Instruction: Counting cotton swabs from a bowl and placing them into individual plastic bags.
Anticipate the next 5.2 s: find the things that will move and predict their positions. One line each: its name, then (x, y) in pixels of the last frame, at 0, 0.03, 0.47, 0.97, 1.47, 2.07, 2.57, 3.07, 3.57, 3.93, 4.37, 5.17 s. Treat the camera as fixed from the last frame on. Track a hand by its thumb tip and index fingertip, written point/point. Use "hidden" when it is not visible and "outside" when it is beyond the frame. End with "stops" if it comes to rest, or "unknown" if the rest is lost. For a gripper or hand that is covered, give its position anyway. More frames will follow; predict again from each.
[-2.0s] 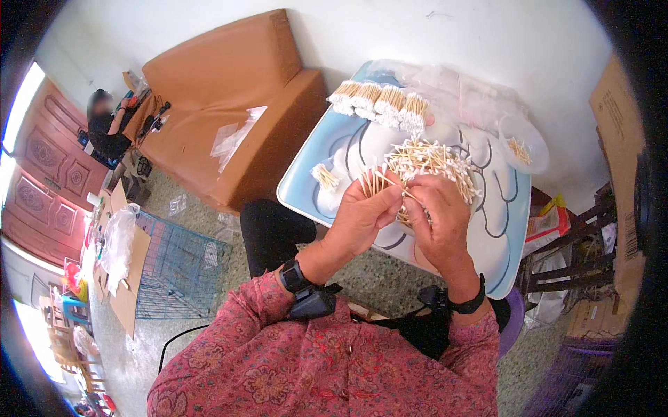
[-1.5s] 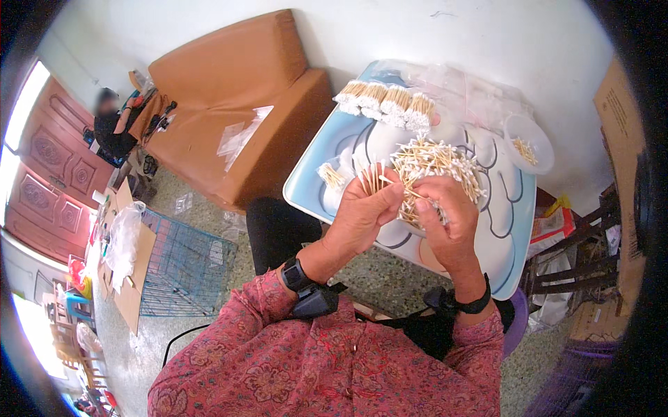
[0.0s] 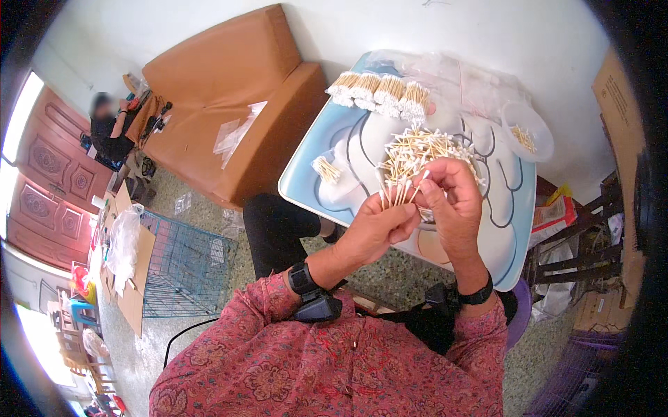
small bunch of cotton swabs: (396, 198) (395, 198) (394, 203) (393, 203) (394, 203) (390, 202) (371, 199) (373, 200) (365, 196) (377, 195) (366, 195) (368, 198)
single cotton swab: hidden hidden hidden hidden hidden hidden hidden hidden (465, 170) (421, 197) (409, 194) (412, 191)
left hand: (414, 205)/(422, 199) (412, 205)/(421, 199) (399, 199)/(417, 203) (397, 196)/(414, 202) (399, 197)/(415, 203) (396, 200)/(407, 209) (375, 191)/(388, 196) (382, 190)/(385, 199) (384, 190)/(382, 211) (399, 188)/(403, 205) (396, 191)/(392, 190) (400, 199)/(395, 191)
right hand: (424, 182)/(429, 169) (424, 182)/(429, 169) (421, 181)/(424, 170) (420, 182)/(423, 172) (421, 182)/(425, 173) (413, 191)/(412, 181) (481, 164)/(485, 157) (456, 171)/(465, 165) (487, 182)/(493, 178) (449, 199)/(455, 195) (427, 202)/(433, 195) (431, 190)/(431, 183)

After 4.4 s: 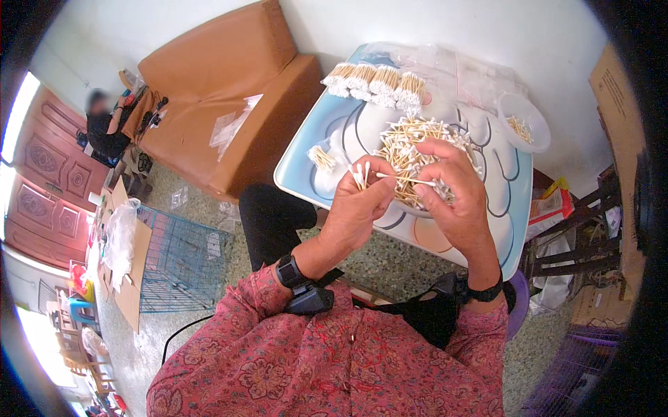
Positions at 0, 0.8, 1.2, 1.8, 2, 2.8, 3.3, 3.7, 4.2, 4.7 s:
small bunch of cotton swabs: (361, 180) (363, 184) (373, 190) (381, 203) (381, 199) (379, 193) (383, 196) stops
single cotton swab: (405, 179) (407, 176) (415, 179) (393, 196) hidden hidden hidden hidden hidden hidden
left hand: (391, 177)/(388, 176) (396, 184)/(390, 177) (403, 193)/(398, 186) (406, 204)/(411, 205) (401, 203)/(406, 208) (399, 194)/(406, 201) unknown
right hand: (423, 187)/(429, 180) (426, 175)/(427, 169) (427, 171)/(429, 164) (410, 185)/(407, 174) (401, 192)/(399, 182) (429, 174)/(430, 155) (439, 176)/(442, 166) (431, 174)/(432, 167) (436, 171)/(435, 166) (480, 164)/(481, 159)

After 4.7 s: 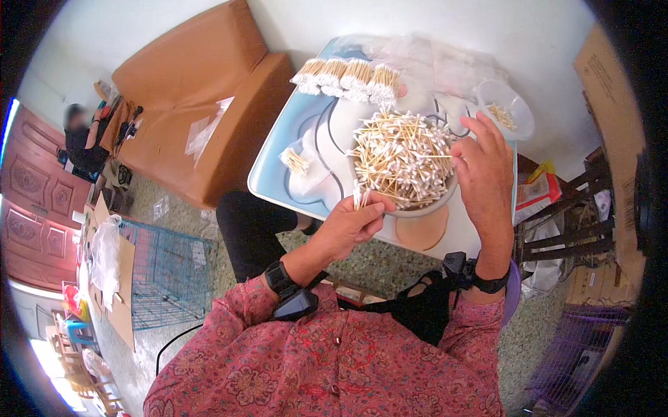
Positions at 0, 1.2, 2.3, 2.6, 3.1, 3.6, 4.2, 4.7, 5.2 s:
small bunch of cotton swabs: (360, 198) (331, 183) (362, 206) (358, 202) (328, 193) (338, 197) (335, 195) (344, 197) (338, 195)
single cotton swab: (439, 156) (374, 178) (386, 193) (376, 200) hidden hidden hidden hidden hidden
single cotton swab: hidden hidden hidden hidden hidden hidden (412, 189) (392, 200) (381, 195)
left hand: (381, 204)/(390, 208) (360, 179)/(362, 176) (386, 209)/(389, 208) (377, 203)/(385, 207) (349, 187)/(359, 194) (358, 194)/(365, 202) (358, 192)/(364, 198) (367, 194)/(371, 202) (366, 198)/(363, 197)
right hand: (460, 157)/(461, 153) (401, 183)/(404, 177) (389, 184)/(396, 172) (383, 190)/(384, 181) (414, 195)/(419, 181) (404, 199)/(409, 190) (435, 187)/(440, 182) (415, 198)/(421, 193) (398, 200)/(403, 189)

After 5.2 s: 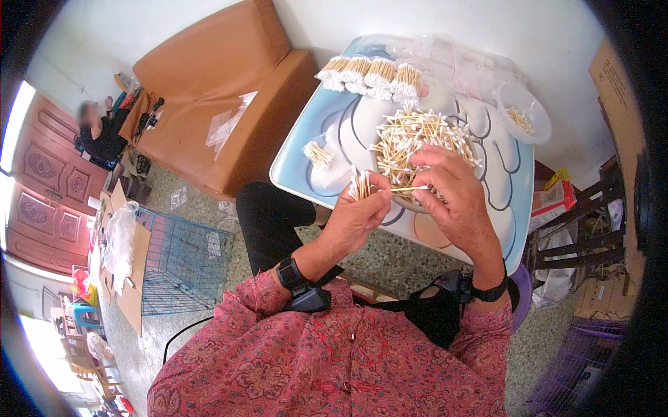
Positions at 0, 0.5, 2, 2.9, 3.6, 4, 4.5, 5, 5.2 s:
small bunch of cotton swabs: (361, 188) (365, 188) hidden (332, 246) (331, 236) (334, 221) (349, 208) stops
left hand: (388, 191)/(386, 190) (392, 194)/(390, 191) (375, 240)/(383, 236) (331, 223)/(336, 238) (327, 218)/(327, 232) (334, 203)/(333, 217) (329, 185)/(324, 172) (334, 184)/(329, 180) (331, 184)/(328, 182)
right hand: (420, 194)/(425, 183) (425, 185)/(425, 176) (368, 228)/(372, 222) (339, 249)/(343, 244) (336, 238)/(338, 232) (339, 223)/(343, 218) (362, 212)/(365, 209) (361, 223)/(365, 219) (358, 219)/(363, 216)

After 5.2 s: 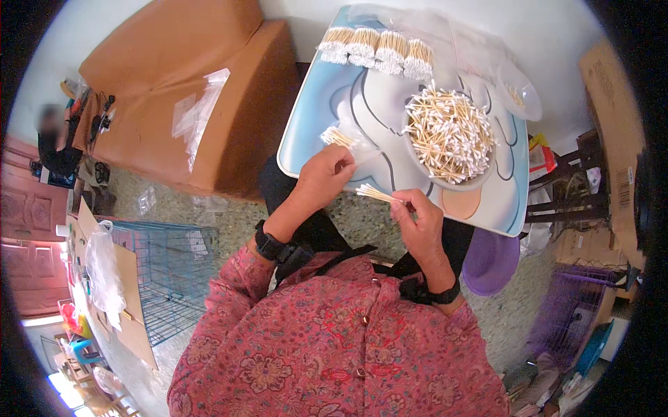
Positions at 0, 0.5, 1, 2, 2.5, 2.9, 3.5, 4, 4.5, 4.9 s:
small bunch of cotton swabs: (380, 195) (376, 195) (381, 203) (377, 177) (371, 170) hidden hidden hidden hidden hidden
small clear plastic bag with swabs: (344, 142) (349, 155) (351, 158) (362, 170) (355, 165) (362, 164) (357, 166) (355, 163) (358, 155) (352, 154)
left hand: (351, 167)/(346, 165) (361, 171)/(356, 174) (369, 183)/(363, 175) (354, 166)/(350, 167) (344, 156)/(344, 159) (347, 159)/(349, 163) (346, 162)/(347, 167) (344, 167)/(344, 170) (347, 164)/(350, 166) (303, 137)/(318, 134)
right hand: (394, 203)/(397, 199) (393, 204)/(395, 199) (397, 210)/(400, 204) (389, 192)/(394, 187) (384, 183)/(393, 183) (365, 177)/(372, 158) (365, 190)/(360, 165) (360, 186)/(357, 162) (357, 174)/(360, 148) (365, 177)/(372, 133)

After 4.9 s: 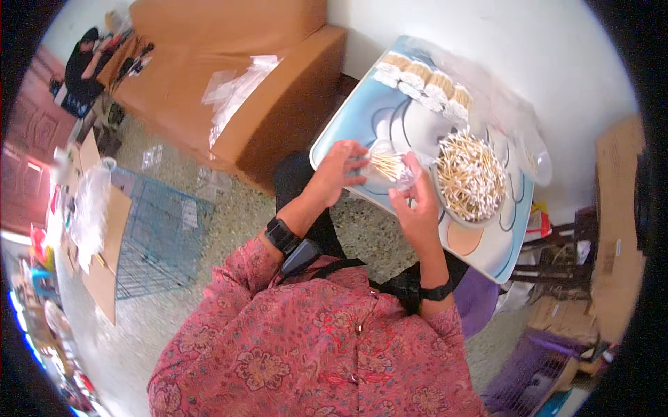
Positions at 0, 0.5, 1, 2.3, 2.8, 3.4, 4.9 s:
small clear plastic bag with swabs: (390, 167) (386, 170) (382, 155) stops
left hand: (344, 141)/(356, 143) (379, 165)/(387, 167) (373, 148)/(371, 141) (435, 353)/(437, 339) (469, 389)/(472, 379) outside unknown
right hand: (392, 192)/(409, 154) (379, 195)/(404, 151) (387, 180)/(406, 149) (416, 286)/(418, 279) (414, 283)/(416, 275) (409, 282)/(411, 275) (406, 283)/(409, 276)

